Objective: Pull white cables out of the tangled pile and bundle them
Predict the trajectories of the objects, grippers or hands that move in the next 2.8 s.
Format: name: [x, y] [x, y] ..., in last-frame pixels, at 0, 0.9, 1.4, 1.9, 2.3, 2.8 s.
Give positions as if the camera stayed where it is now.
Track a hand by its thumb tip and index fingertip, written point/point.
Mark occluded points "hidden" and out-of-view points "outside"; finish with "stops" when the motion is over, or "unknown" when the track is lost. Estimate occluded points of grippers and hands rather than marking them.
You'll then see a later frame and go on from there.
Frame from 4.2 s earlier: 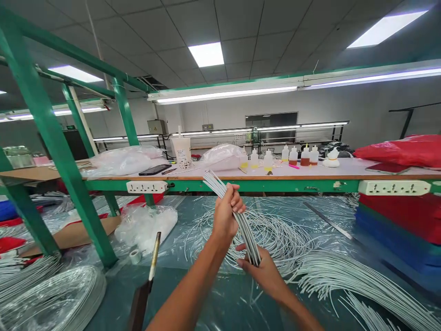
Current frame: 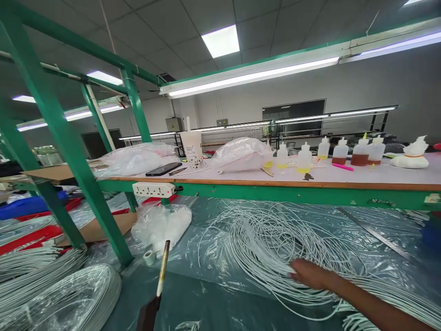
bunch of long white cables: [269, 257] [256, 282] [244, 306] [241, 315] [249, 308] [246, 307]
left hand: [194, 300]/[201, 301] [215, 293]/[224, 288] unknown

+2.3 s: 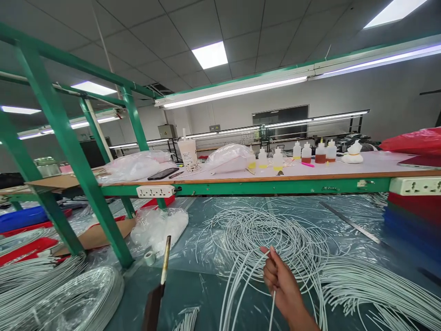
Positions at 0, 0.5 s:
right hand: [274, 247]/[265, 252] [259, 267]/[259, 278]

